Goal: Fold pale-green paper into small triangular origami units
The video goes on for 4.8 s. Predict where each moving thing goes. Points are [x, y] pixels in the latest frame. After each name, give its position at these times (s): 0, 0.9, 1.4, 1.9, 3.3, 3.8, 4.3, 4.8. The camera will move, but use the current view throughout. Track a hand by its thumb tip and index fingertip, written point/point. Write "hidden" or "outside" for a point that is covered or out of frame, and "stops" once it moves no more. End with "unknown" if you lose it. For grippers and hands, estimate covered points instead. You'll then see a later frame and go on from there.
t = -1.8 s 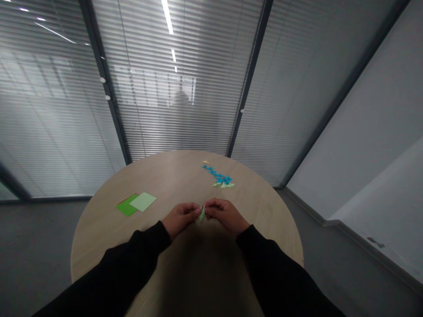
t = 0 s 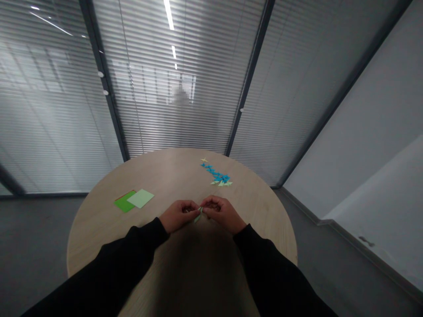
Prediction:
pale-green folded origami paper: [199, 214] [200, 217] [199, 216] [199, 214] [201, 204] [199, 207] [201, 201] [204, 204]
left hand: [203, 212]/[199, 216] [204, 216]/[199, 219] [203, 210]/[199, 217] [204, 210]/[198, 215] [199, 202]/[199, 204] [200, 206]/[199, 204] [198, 200]/[199, 197] [200, 207]/[202, 199]
right hand: [202, 210]/[202, 207] [203, 214]/[204, 212] [203, 211]/[204, 209] [200, 210]/[202, 209] [206, 199]/[206, 202] [199, 202]/[202, 202] [204, 199]/[206, 199] [208, 199]/[208, 198]

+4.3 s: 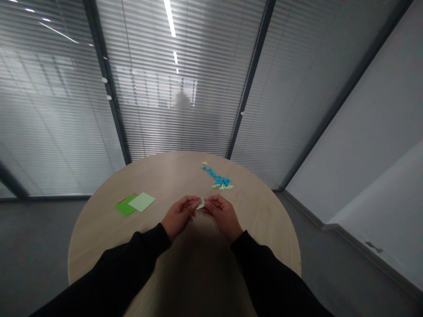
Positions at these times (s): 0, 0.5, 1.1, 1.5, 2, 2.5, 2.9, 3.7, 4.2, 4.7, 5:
left hand: [199, 203]/[200, 201] [201, 210]/[203, 202] [203, 212]/[200, 208] [203, 215]/[200, 209] [201, 211]/[200, 206] [202, 208]/[200, 206] [200, 206]/[200, 205] [200, 206]/[199, 203] [200, 206]/[198, 202] [201, 212]/[198, 207] [200, 212]/[198, 208]
right hand: [205, 202]/[207, 203] [208, 202]/[209, 201] [206, 206]/[206, 208] [204, 207]/[204, 210] [204, 204]/[204, 205] [205, 205]/[201, 199] [204, 205]/[199, 201] [202, 207]/[199, 204] [200, 207]/[199, 204] [202, 210]/[202, 206] [201, 212]/[202, 208]

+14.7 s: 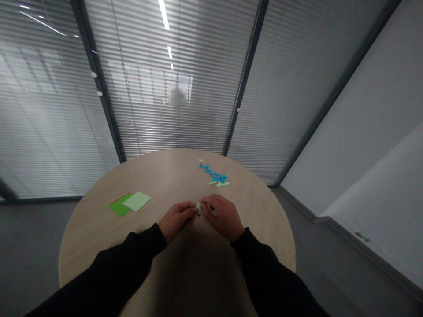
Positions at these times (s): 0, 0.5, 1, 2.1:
right hand: [204, 205]/[201, 204] [201, 208]/[200, 207] [200, 211]/[202, 211] [206, 213]/[204, 213]

